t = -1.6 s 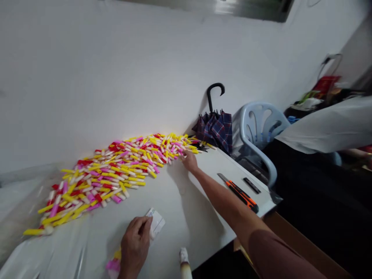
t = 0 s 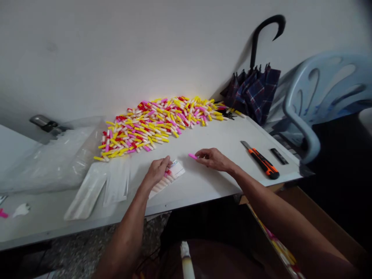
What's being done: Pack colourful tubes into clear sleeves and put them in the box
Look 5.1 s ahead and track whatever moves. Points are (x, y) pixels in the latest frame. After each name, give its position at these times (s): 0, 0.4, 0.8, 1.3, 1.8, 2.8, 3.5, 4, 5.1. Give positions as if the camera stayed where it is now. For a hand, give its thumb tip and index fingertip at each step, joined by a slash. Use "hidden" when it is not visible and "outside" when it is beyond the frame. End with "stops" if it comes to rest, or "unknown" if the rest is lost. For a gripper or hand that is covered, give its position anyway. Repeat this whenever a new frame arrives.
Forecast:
clear sleeve of colourful tubes: (165, 179) (168, 177) (167, 175) (168, 176) (166, 176) (161, 185) (167, 182) (177, 187) (174, 196)
pink and white tube: (195, 157) (184, 165) (182, 162) hidden hidden hidden hidden hidden hidden
white printed card: (174, 169) (175, 169) (175, 168) (175, 168) (173, 170) (166, 174) (171, 167) (178, 169) (185, 146)
left hand: (169, 157)/(172, 165) (177, 168)/(175, 169) (172, 165)/(173, 168) (174, 165)/(175, 167) (173, 164)/(173, 167) (170, 165)/(164, 170) (167, 160)/(167, 162) (179, 165)/(179, 169) (183, 171)/(179, 176)
right hand: (198, 159)/(195, 158) (186, 165)/(186, 167) (186, 164)/(184, 165) (184, 170)/(180, 169) (183, 174)/(177, 166) (179, 173)/(174, 160) (180, 161)/(183, 169) (184, 158)/(187, 165) (196, 126)/(198, 133)

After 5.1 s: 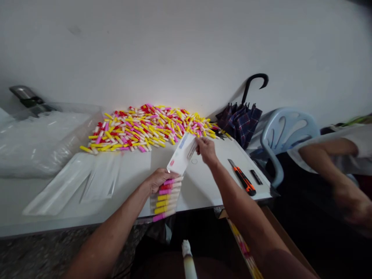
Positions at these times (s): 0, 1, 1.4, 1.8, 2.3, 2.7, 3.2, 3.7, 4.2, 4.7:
clear sleeve of colourful tubes: (166, 198) (180, 195) (204, 182) (262, 181) (301, 238) (313, 266) (364, 271) (305, 259) (262, 248) (254, 243)
white printed card: (183, 153) (205, 158) stops
left hand: (180, 176)/(174, 180) (184, 172)/(183, 173) (202, 162)/(204, 163) (228, 167)/(231, 164) (230, 185)/(229, 183) (226, 189)/(225, 186) (230, 194)/(228, 190) (258, 218)/(253, 209) (279, 243)/(272, 234) (267, 230)/(262, 220)
right hand: (197, 138)/(197, 144) (189, 170)/(186, 174) (215, 162)/(215, 168) (305, 159)/(298, 168) (350, 237)/(338, 242) (339, 256)/(327, 259) outside outside/(370, 274) (325, 246)/(304, 241) (290, 227)/(284, 237)

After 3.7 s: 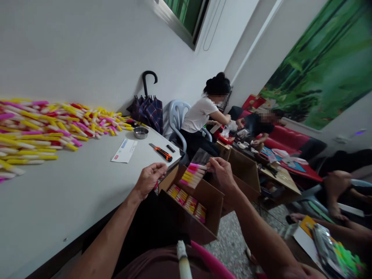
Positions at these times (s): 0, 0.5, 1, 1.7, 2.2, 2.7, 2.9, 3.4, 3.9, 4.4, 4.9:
clear sleeve of colourful tubes: (194, 174) (174, 182) (170, 183) (170, 171) (166, 174) (165, 174) (162, 174) (160, 167) (151, 172) (150, 167) (147, 167)
left hand: (168, 167)/(167, 165) (179, 171)/(178, 171) (172, 170)/(172, 168) (174, 183)/(169, 175) (171, 186)/(167, 180) (169, 187)/(165, 188) (167, 188)/(161, 189) (165, 176)/(161, 173) (156, 180)/(151, 178) (154, 176)/(149, 171) (151, 173)/(148, 170)
right hand: (210, 157)/(209, 162) (191, 158)/(188, 163) (181, 160)/(182, 168) (186, 153)/(183, 157) (182, 154)/(179, 160) (178, 158)/(177, 163) (177, 158)/(175, 163) (176, 150)/(173, 156) (165, 152)/(165, 160) (165, 147)/(164, 155) (163, 147)/(163, 157)

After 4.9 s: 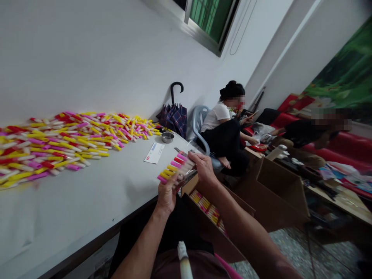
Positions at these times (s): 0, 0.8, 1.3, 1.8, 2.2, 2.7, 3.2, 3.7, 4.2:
clear sleeve of colourful tubes: (176, 169) (222, 171) (220, 168) (180, 182) (160, 187) (152, 182) (140, 182) (145, 178) (171, 165)
left hand: (180, 175)/(176, 171) (192, 198)/(190, 198) (195, 182)/(193, 180) (183, 163)/(182, 166) (159, 171)/(160, 169) (147, 169)/(149, 166) (132, 165)/(133, 169) (147, 170)/(140, 160) (169, 165)/(165, 163)
right hand: (191, 151)/(190, 161) (233, 165)/(234, 172) (229, 158)/(229, 166) (189, 158)/(186, 164) (162, 167)/(159, 170) (153, 164)/(149, 166) (150, 170)/(140, 172) (154, 165)/(148, 161) (185, 158)/(179, 163)

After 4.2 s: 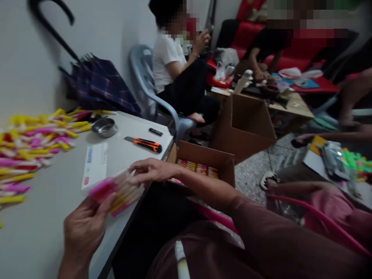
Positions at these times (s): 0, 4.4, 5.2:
cigarette: (181, 260) (24, 136) (92, 125)
left hand: (114, 192)/(110, 187) outside (92, 133)/(82, 118)
right hand: (131, 174)/(131, 176) (130, 165)/(127, 167) (128, 163)/(127, 166)

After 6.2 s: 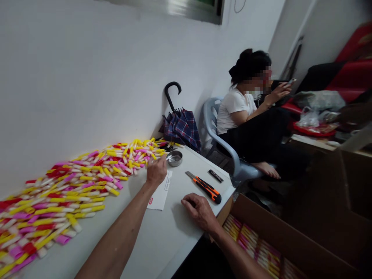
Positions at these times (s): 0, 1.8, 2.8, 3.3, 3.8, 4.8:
white printed card: (160, 191) (160, 191) (159, 192) (160, 194) (153, 199) (155, 198)
empty clear sleeve: hidden hidden hidden outside outside (125, 238)
left hand: (164, 161)/(166, 156) outside outside outside outside (118, 254)/(118, 249)
right hand: (184, 201)/(182, 204) (179, 202)/(180, 201) (152, 201)/(157, 187) (152, 201)/(157, 186) (139, 202)/(146, 185) (137, 236)/(131, 221)

